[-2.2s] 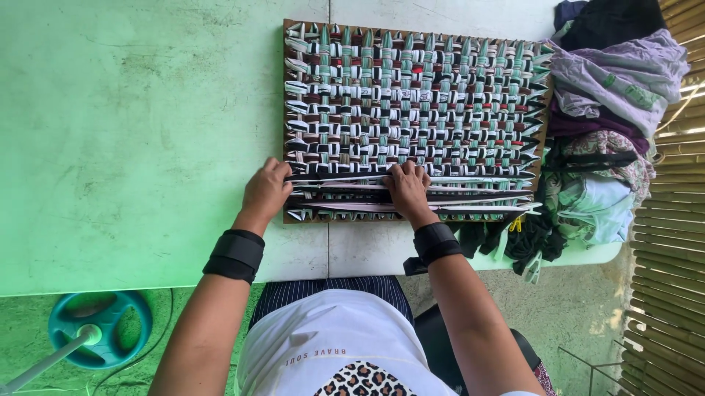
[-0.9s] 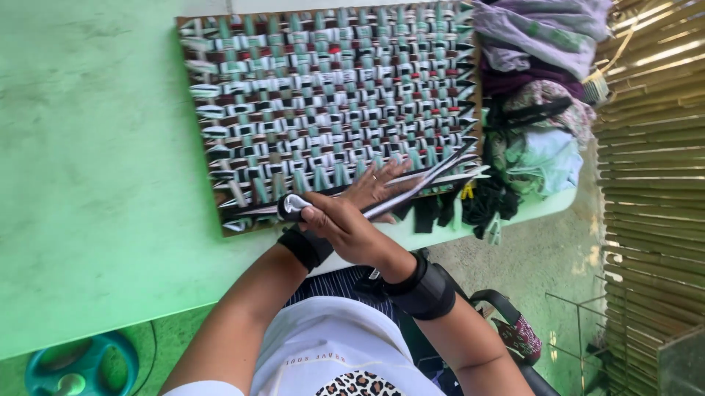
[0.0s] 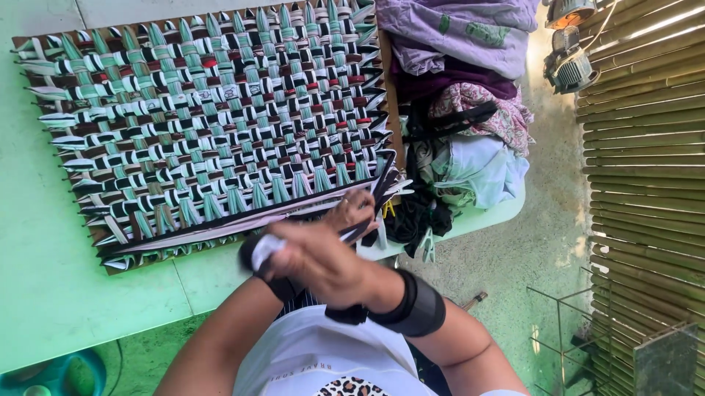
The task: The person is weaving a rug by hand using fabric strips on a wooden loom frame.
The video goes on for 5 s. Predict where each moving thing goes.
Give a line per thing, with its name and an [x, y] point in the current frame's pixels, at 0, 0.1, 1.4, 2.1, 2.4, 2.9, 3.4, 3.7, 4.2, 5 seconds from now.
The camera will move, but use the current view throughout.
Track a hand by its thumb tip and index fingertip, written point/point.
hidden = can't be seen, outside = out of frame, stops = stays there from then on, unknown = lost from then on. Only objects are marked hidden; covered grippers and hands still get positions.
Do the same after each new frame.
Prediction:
bunch of black, white and pink fabric strips: [264, 251] [344, 218] [385, 211] [379, 222] [374, 220] [375, 220] [381, 221] [384, 211] [378, 196] [362, 168]
left hand: [377, 225]/[371, 215] [369, 232]/[367, 220] [378, 173]/[367, 178] [379, 183]/[369, 179] [376, 183]/[370, 180] [376, 189]/[372, 186] [382, 183]/[380, 179] [371, 173]/[364, 169] [356, 166]/[349, 157] [326, 156]/[316, 140]
right hand: [277, 256]/[270, 263] [346, 164]/[328, 174] [412, 160]/[399, 159] [387, 180]/[390, 182] [388, 177]/[389, 183] [381, 179]/[391, 182] [386, 185]/[388, 187] [401, 190]/[405, 169] [382, 172]/[385, 162] [378, 161]/[384, 143]

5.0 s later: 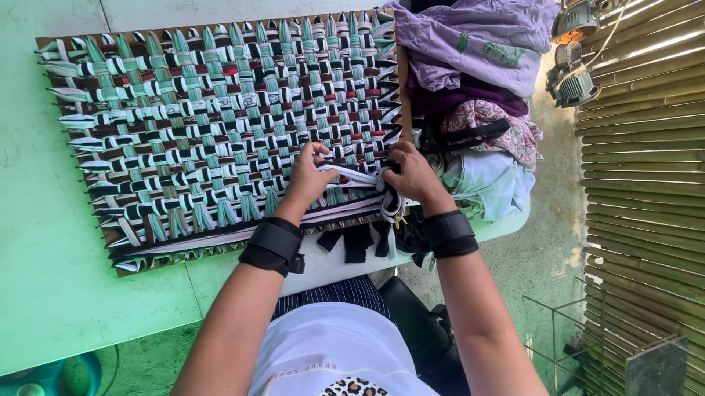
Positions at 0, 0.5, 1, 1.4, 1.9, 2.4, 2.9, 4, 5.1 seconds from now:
bunch of black, white and pink fabric strips: [369, 179] [280, 175] [262, 184] [331, 183] [301, 169] [301, 169] [302, 169] [307, 172] [338, 189]
left hand: [334, 169]/[324, 152] [174, 151]/[176, 155] [151, 174]/[143, 164] [329, 168]/[326, 158] [368, 190]/[361, 180] [376, 192]/[359, 186] [366, 176]/[358, 176] [369, 192]/[384, 184] [349, 184]/[342, 183]
right hand: [386, 173]/[391, 155] [394, 160]/[391, 147] [405, 169]/[399, 154] [402, 193]/[401, 189] [408, 186]/[411, 182] [408, 185]/[411, 181] [385, 192]/[384, 189] [390, 188]/[392, 187] [401, 188]/[391, 152]

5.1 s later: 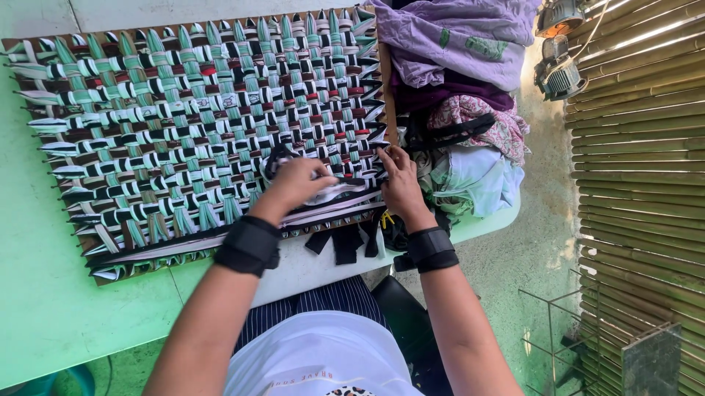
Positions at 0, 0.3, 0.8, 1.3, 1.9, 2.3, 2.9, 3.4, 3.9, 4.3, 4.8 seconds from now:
bunch of black, white and pink fabric strips: [325, 189] [252, 186] [241, 206] [238, 211] [237, 207] [152, 235] [252, 240] [374, 201] [377, 199] [366, 222] [366, 227]
left hand: [336, 183]/[329, 183] [143, 179]/[139, 163] [82, 237]/[76, 232] [75, 248]/[76, 245] [84, 242]/[79, 243] [74, 257]/[73, 246] [306, 204]/[315, 175] [338, 197]/[347, 191] [335, 189]/[332, 191] [344, 190]/[333, 189] [348, 196]/[338, 194]
right hand: [390, 185]/[378, 149] [390, 188]/[379, 152] [389, 188]/[378, 151] [389, 188]/[378, 151] [380, 185]/[373, 144] [162, 228]/[168, 219] [120, 287]/[135, 273] [402, 153]/[390, 158] [394, 169]/[389, 154] [354, 181]/[355, 177] [354, 190]/[357, 194]

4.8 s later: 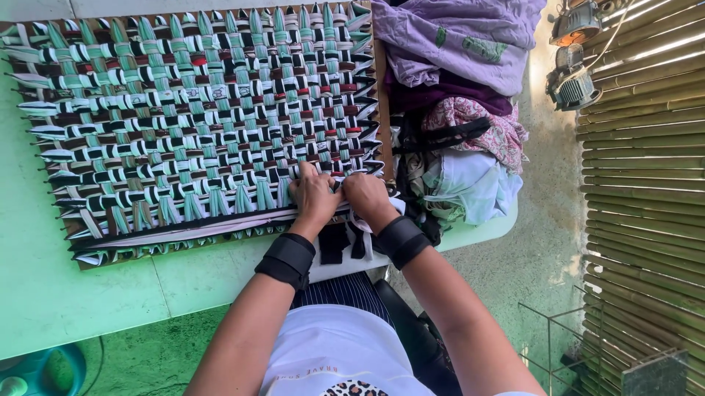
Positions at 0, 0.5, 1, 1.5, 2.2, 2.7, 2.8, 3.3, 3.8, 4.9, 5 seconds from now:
bunch of black, white and pink fabric strips: [358, 225] [366, 219] [363, 219] [363, 223] [365, 218] [369, 214] [370, 217] [369, 208] [343, 183] [246, 178] [253, 174]
left hand: [341, 193]/[331, 190] [343, 191]/[332, 187] [344, 192]/[334, 188] [343, 192]/[334, 188] [337, 199]/[337, 196] [338, 197]/[337, 189] [339, 195]/[338, 188] [326, 173]/[322, 178] [255, 147]/[260, 157] [173, 155]/[154, 148] [227, 162]/[214, 154]
right hand: [349, 187]/[351, 191] [347, 192]/[350, 188] [354, 176]/[355, 172] [351, 186]/[353, 188] [343, 186]/[348, 190] [350, 189]/[348, 193] [349, 190]/[347, 193] [366, 197]/[368, 186] [346, 154]/[350, 155] [339, 186]/[341, 154] [340, 185]/[339, 155]

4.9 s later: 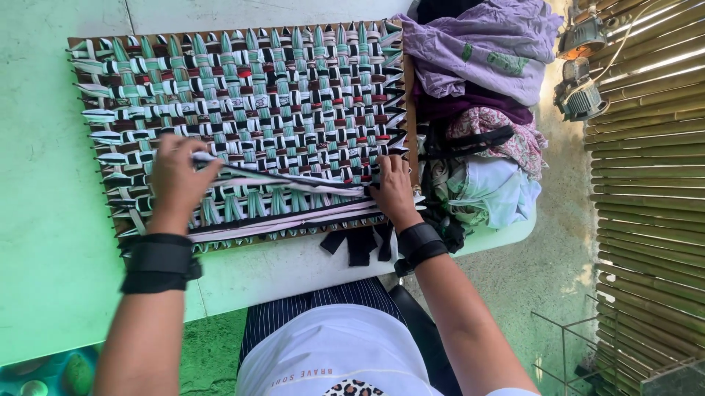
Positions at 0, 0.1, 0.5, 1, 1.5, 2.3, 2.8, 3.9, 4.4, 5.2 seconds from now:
bunch of black, white and pink fabric strips: [286, 183] [295, 179] [301, 162] [298, 165] [306, 172] [303, 169] [313, 173] [331, 194] [343, 196] [245, 205]
left hand: [221, 161]/[205, 154] [272, 167]/[261, 160] [353, 176]/[352, 180] [348, 194]/[349, 193] [351, 197]/[351, 192] [348, 185]/[351, 176] [354, 190]/[364, 188] [343, 187]/[333, 178] [340, 193]/[330, 192] [109, 212]/[110, 202]
right hand: [372, 190]/[376, 160] [374, 190]/[374, 161] [385, 187]/[387, 177] [379, 189]/[384, 178] [375, 189]/[375, 183] [372, 195]/[370, 188] [368, 192]/[375, 188] [379, 183]/[384, 180] [377, 178]/[378, 174] [385, 192]/[392, 180]

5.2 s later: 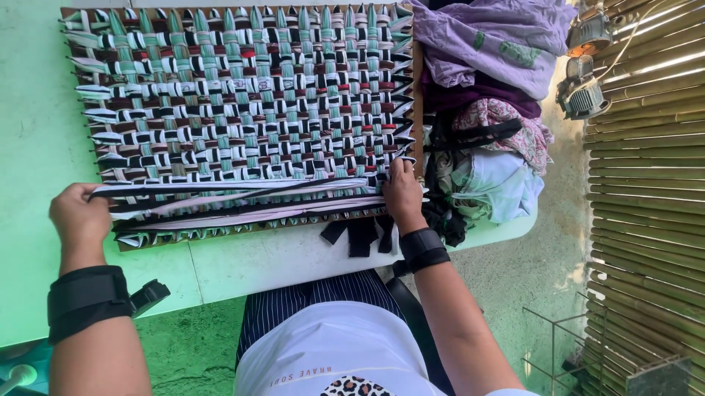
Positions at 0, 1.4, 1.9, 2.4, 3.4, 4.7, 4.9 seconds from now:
bunch of black, white and pink fabric strips: [242, 194] [234, 180] [240, 184] [240, 171] [278, 170] [166, 193] [217, 202]
left hand: [101, 197]/[102, 187] [119, 171]/[133, 172] [114, 178]/[110, 186] [294, 167]/[293, 166] [345, 171]/[340, 165] [95, 200]/[92, 196] [94, 203]/[98, 198]
right hand: [386, 184]/[394, 171] [359, 197]/[363, 188] [367, 184]/[365, 171] [378, 180]/[382, 175] [367, 181]/[367, 169] [171, 193]/[168, 173] [102, 206]/[116, 202]

